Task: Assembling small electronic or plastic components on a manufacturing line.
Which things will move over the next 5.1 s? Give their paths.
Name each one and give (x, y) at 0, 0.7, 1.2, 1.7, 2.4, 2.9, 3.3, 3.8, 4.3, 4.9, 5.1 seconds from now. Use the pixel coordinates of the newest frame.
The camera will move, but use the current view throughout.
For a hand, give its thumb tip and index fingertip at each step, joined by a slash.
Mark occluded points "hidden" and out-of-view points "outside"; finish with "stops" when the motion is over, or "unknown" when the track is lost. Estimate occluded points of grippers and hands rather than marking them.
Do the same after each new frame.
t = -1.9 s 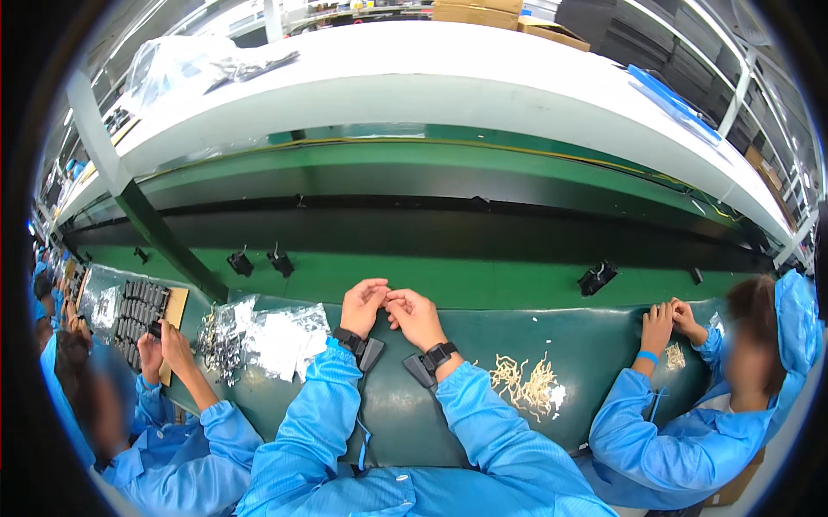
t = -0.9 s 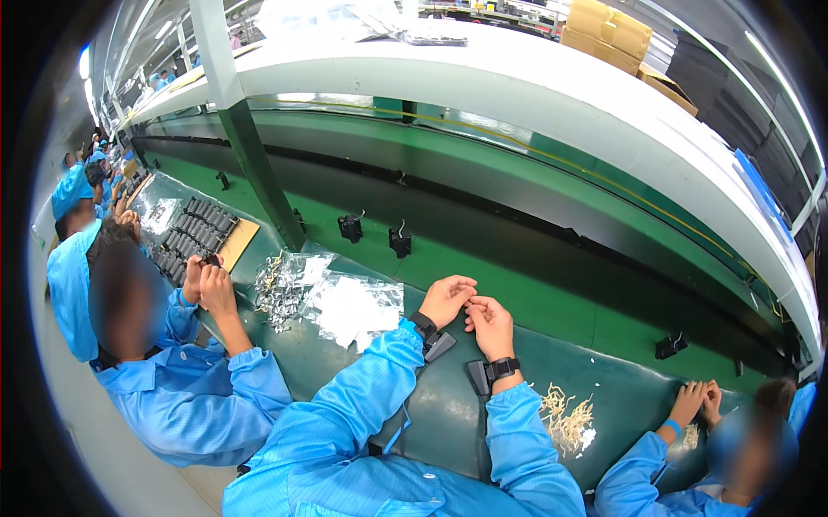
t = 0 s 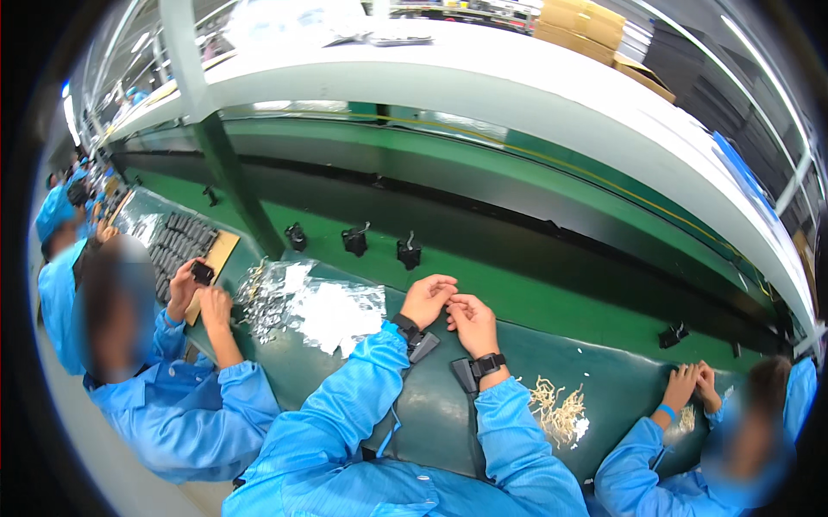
left hand: (451, 289)/(454, 283) (435, 280)/(440, 274) (434, 273)/(439, 267) (436, 272)/(439, 266) (434, 272)/(437, 265) (435, 276)/(439, 271) (437, 277)/(441, 273) (430, 283)/(437, 277) (438, 293)/(447, 285) stops

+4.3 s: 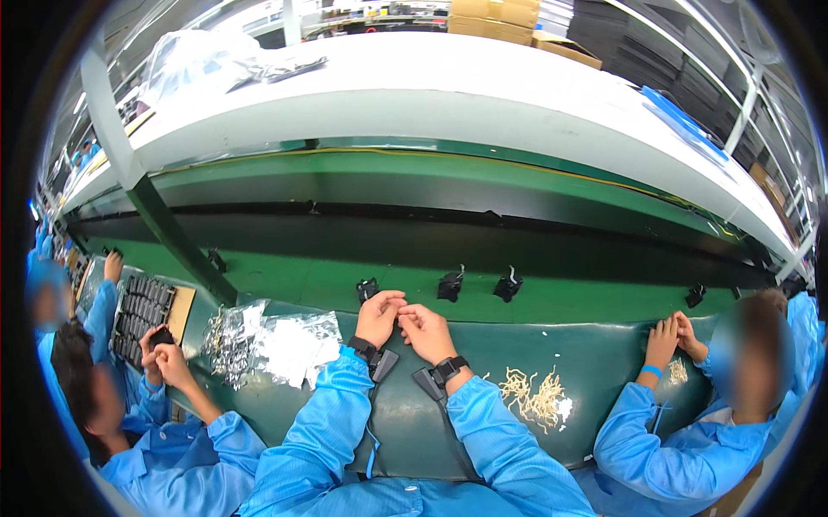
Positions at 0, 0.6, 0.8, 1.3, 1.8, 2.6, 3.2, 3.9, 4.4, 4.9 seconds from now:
black plastic assembly with thin wire: (367, 290) (367, 290) (367, 290) (367, 290) (394, 289) (356, 302) (230, 297) (270, 297) (316, 288) (357, 288)
left hand: (394, 305)/(401, 296) (395, 301)/(401, 294) (395, 301)/(401, 295) (391, 299)/(395, 290) (397, 300)/(389, 277) (426, 346)/(407, 297) (400, 325)/(392, 308) (386, 316)/(392, 289) (399, 331)/(387, 319) (410, 347)/(410, 338)
right hand: (402, 318)/(399, 314) (401, 316)/(399, 311) (401, 316)/(399, 312) (407, 317)/(404, 310) (414, 307)/(429, 284) (436, 318)/(456, 309) (422, 354)/(430, 315) (419, 338)/(423, 330) (423, 344)/(431, 334) (418, 354)/(427, 340)

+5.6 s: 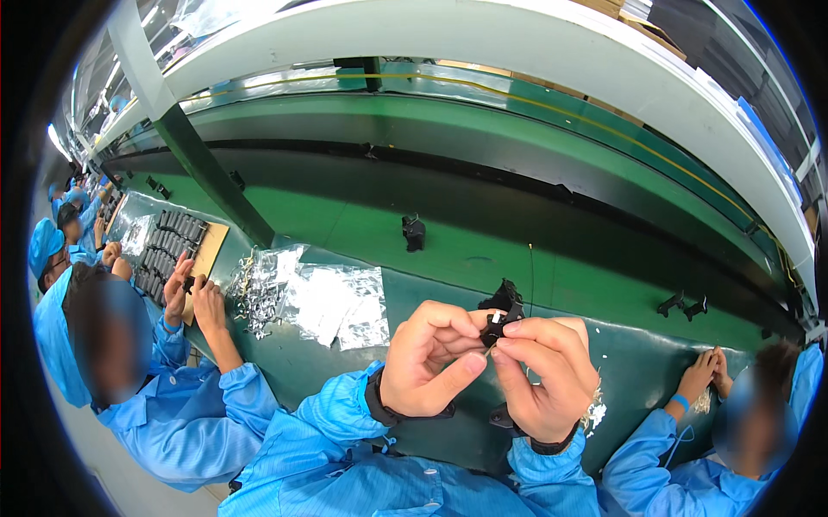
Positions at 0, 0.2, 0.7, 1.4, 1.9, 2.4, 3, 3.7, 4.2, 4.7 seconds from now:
black plastic assembly with thin wire: (501, 311) (503, 315) (499, 305) (494, 311) (495, 328) (491, 337) (485, 336) (488, 318) stops
left hand: (476, 352)/(482, 337) (476, 366)/(474, 355) (489, 361)/(496, 345) (492, 374)/(499, 350) (469, 356)/(478, 348) (470, 365)/(466, 346) (470, 359)/(459, 352) (474, 344)/(467, 345) stops
right hand: (494, 352)/(504, 339) (495, 360)/(506, 346) (493, 367)/(508, 344) (500, 365)/(507, 345) (527, 350)/(529, 341) (558, 387)/(562, 382) (497, 393)/(517, 369) (497, 363)/(513, 358) (499, 353)/(515, 349) (491, 363)/(501, 354)

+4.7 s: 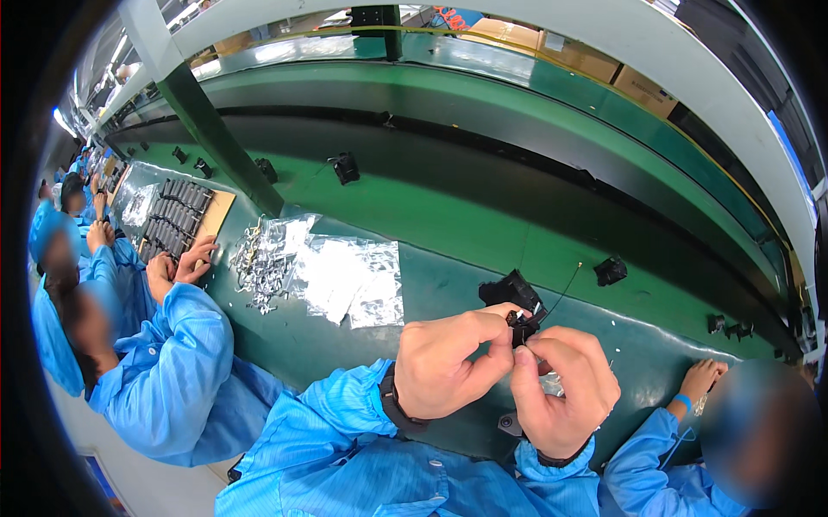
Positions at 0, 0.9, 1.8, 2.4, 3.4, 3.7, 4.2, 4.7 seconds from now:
left hand: (504, 334)/(498, 335) (514, 348)/(514, 333) (519, 353)/(511, 344) (514, 350)/(508, 347) (509, 341)/(495, 323) stops
right hand: (519, 355)/(533, 346) (535, 341)/(550, 333) (540, 337)/(553, 329) (551, 329)/(558, 317) (552, 343)/(571, 337) (495, 383)/(522, 381) (492, 374)/(521, 380) (480, 374)/(516, 382)

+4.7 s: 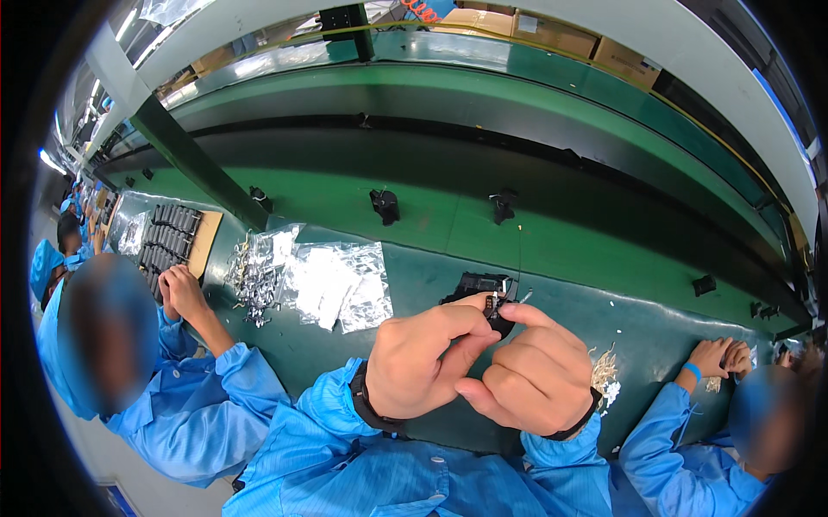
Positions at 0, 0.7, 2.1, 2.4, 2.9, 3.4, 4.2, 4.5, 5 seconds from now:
black plastic assembly with thin wire: (488, 299) (496, 296) (500, 300) (497, 291) (496, 271) (483, 283) (483, 228) (489, 227) (508, 230)
black plastic assembly with thin wire: (260, 199) (260, 199) (260, 199) (260, 199) (260, 199) (260, 199) (405, 230) (413, 280) (441, 309)
left hand: (486, 334)/(486, 322) (487, 336)/(489, 325) (481, 325)/(475, 301) (477, 314)/(469, 284) (468, 267)/(466, 244) (426, 224)/(412, 196) (441, 243)/(447, 188) (441, 276)/(461, 200) (466, 299)/(463, 220)
right hand: (462, 373)/(500, 378) (483, 388)/(509, 383) (565, 351)/(561, 338) (553, 337)/(551, 320) (492, 313)/(515, 251) (483, 307)/(497, 274) (485, 246)/(496, 226) (500, 222)/(501, 206) (509, 268)/(504, 236)

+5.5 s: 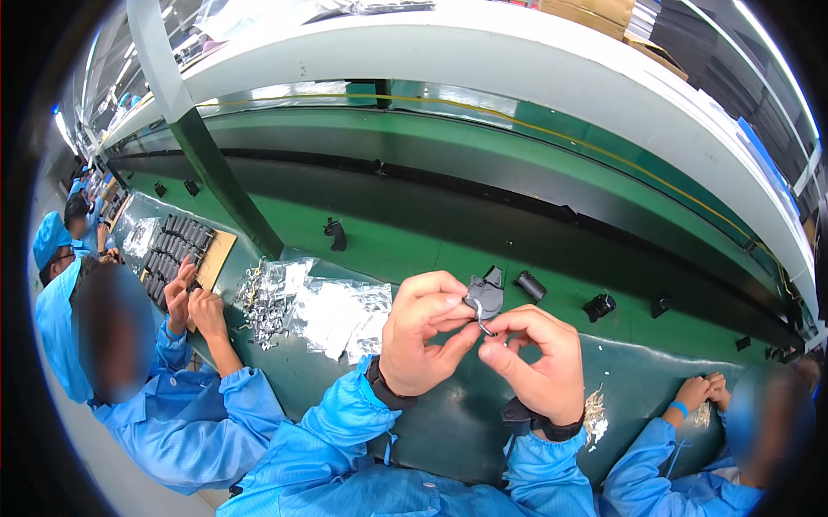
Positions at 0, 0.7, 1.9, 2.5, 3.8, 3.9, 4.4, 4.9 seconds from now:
black plastic assembly with thin wire: (484, 296) (492, 314) (477, 294) (492, 297) (487, 298) (484, 298) (481, 294) (476, 290)
left hand: (473, 329)/(455, 293) (475, 344)/(446, 317) (470, 334)/(478, 312) (474, 338)/(483, 310) (473, 337)/(471, 306) (470, 334)/(468, 304) (470, 329)/(469, 311) (473, 346)/(475, 327)
right hand: (482, 347)/(489, 332) (495, 343)/(509, 329) (486, 357)/(495, 348) (494, 353)/(501, 339) (498, 348)/(511, 336) (497, 349)/(510, 336) (491, 347)/(503, 337) (488, 348)/(498, 327)

